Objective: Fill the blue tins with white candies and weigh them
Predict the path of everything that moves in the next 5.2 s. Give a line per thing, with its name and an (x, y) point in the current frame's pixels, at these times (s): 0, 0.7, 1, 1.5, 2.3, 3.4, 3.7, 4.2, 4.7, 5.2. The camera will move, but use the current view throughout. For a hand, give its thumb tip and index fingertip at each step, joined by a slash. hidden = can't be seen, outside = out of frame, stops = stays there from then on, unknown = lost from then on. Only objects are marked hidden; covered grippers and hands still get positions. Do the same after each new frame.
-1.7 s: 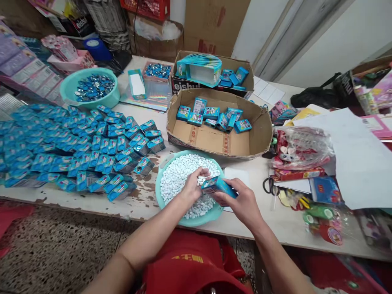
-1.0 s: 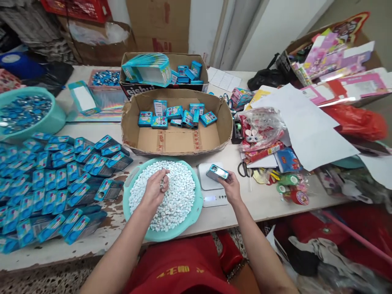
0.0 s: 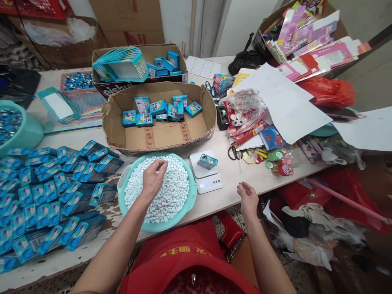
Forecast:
blue candy tin: (208, 162) (205, 160) (187, 170) (192, 168) (207, 163) (210, 164) (175, 163) (101, 203) (101, 196) (102, 201)
left hand: (168, 164)/(169, 164) (182, 150)/(184, 151) (168, 155)/(175, 159) (168, 160)/(169, 160) (163, 161)/(162, 161) (209, 166)/(212, 158) (173, 170)/(168, 158) (104, 214)/(101, 206) (105, 200)/(99, 192) (155, 188)/(150, 179)
right hand: (239, 185)/(242, 183) (202, 163)/(205, 156) (189, 173)/(184, 165) (194, 172)/(196, 163) (229, 169)/(231, 167) (238, 182)/(239, 182) (219, 174)/(223, 172) (75, 201)/(88, 187) (145, 127)/(141, 117) (178, 121)/(174, 120)

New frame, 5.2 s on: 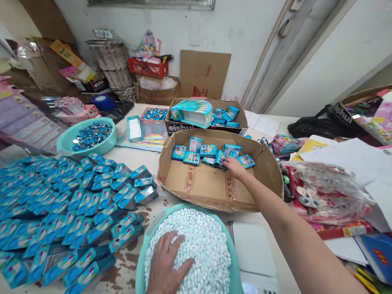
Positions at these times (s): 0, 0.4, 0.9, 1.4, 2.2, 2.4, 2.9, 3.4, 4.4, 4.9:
blue candy tin: (230, 158) (234, 160) (241, 274) outside (209, 280) (210, 278) (212, 280) (214, 293) (231, 288) (207, 286)
left hand: (185, 254)/(183, 237) (192, 245)/(195, 246) (180, 241)/(183, 244) (191, 255)/(188, 256) (198, 242)/(194, 246) (198, 239)/(196, 246) (201, 242)/(201, 244) (208, 257)/(210, 256) (199, 236)/(195, 240) (189, 249)/(187, 249)
right hand: (227, 169)/(222, 166) (234, 166)/(229, 166) (247, 276)/(249, 248) outside/(208, 280) (198, 289)/(209, 266) (199, 289)/(210, 264) outside/(211, 265) outside/(211, 274) outside/(239, 281) outside/(206, 277)

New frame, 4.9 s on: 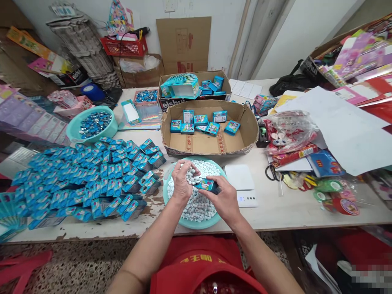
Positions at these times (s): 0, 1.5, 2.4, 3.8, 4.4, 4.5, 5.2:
blue candy tin: (206, 185) (212, 185) (248, 168) (245, 173) stops
blue candy tin: (213, 128) (213, 128) (216, 126) (226, 207) (204, 184) (203, 183) (206, 182)
left hand: (192, 161)/(191, 165) (206, 157)/(204, 165) (212, 132)/(216, 123) (206, 176)/(203, 176) (194, 161)/(193, 165) (194, 160)/(193, 164) (198, 157)/(196, 164)
right hand: (200, 187)/(205, 178) (207, 189)/(212, 179) (248, 170)/(252, 166) (222, 203)/(227, 199) (198, 187)/(203, 179) (197, 187)/(201, 178) (201, 184)/(204, 178)

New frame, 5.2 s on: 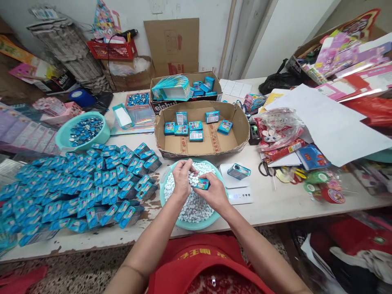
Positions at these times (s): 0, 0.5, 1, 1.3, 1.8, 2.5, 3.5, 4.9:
blue candy tin: (202, 184) (202, 183) (206, 182) (216, 183) (219, 185) (203, 185) (203, 179) (275, 207)
left hand: (192, 159)/(190, 167) (196, 160)/(194, 165) (202, 160)/(203, 164) (189, 162)/(190, 165) (201, 174)/(198, 177) (192, 161)/(190, 166) (192, 155)/(197, 165) (233, 167)/(233, 163)
right hand: (196, 186)/(199, 180) (199, 187)/(201, 180) (201, 185)/(204, 180) (211, 185)/(215, 177) (213, 186)/(219, 179) (199, 187)/(200, 179) (196, 183)/(201, 175) (272, 205)/(277, 202)

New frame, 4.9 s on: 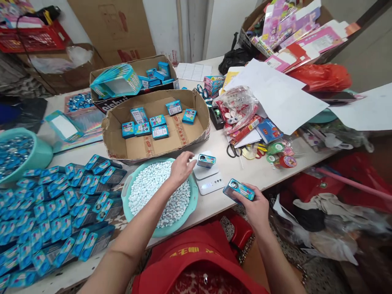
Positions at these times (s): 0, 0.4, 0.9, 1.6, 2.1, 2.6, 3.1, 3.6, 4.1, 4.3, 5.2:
blue candy tin: (206, 161) (209, 161) (208, 158) (116, 230) (113, 218) stops
blue candy tin: (239, 191) (242, 187) (237, 180) (209, 162) (209, 162) (209, 162) (209, 162) (195, 167) (177, 181) (173, 184) (207, 164)
left hand: (195, 162)/(196, 158) (204, 171)/(211, 150) (204, 163)/(207, 157) (117, 230)/(109, 231) (115, 220)/(104, 215) (130, 207)/(127, 203) (159, 184)/(159, 183) (172, 174)/(171, 174) (143, 166)/(148, 175) (138, 163)/(146, 176) (158, 174)/(158, 176)
right hand: (234, 191)/(241, 185) (237, 186)/(243, 181) (232, 178)/(237, 174) (228, 169)/(231, 167) (228, 174)/(232, 171) (218, 166)/(222, 161) (207, 163)/(212, 158) (192, 171)/(195, 163) (172, 187)/(174, 177) (165, 189)/(166, 179) (206, 168)/(212, 159)

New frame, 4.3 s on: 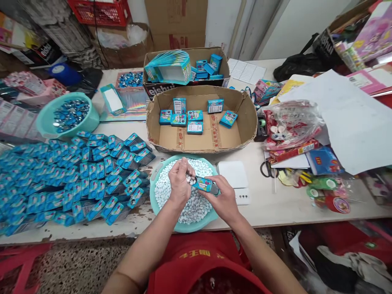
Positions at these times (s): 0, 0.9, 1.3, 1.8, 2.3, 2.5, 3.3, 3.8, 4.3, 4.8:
blue candy tin: (205, 185) (237, 173) (237, 172) (237, 172) (238, 173) (238, 173) (232, 180) (220, 178) (207, 196) (139, 206)
left hand: (186, 157)/(187, 171) (190, 169)/(188, 170) (192, 171)/(190, 172) (191, 173)/(189, 174) (190, 174)/(188, 175) (191, 173)/(189, 175) (201, 162)/(207, 164) (198, 173)/(197, 168) (199, 203)/(203, 184) (136, 211)/(133, 205)
right hand: (201, 188)/(203, 179) (239, 178)/(246, 170) (268, 197)/(269, 196) (262, 199)/(262, 197) (241, 180)/(251, 169) (237, 179)/(248, 165) (230, 182)/(235, 174) (219, 185)/(224, 177) (205, 203)/(209, 185) (195, 131)/(199, 124)

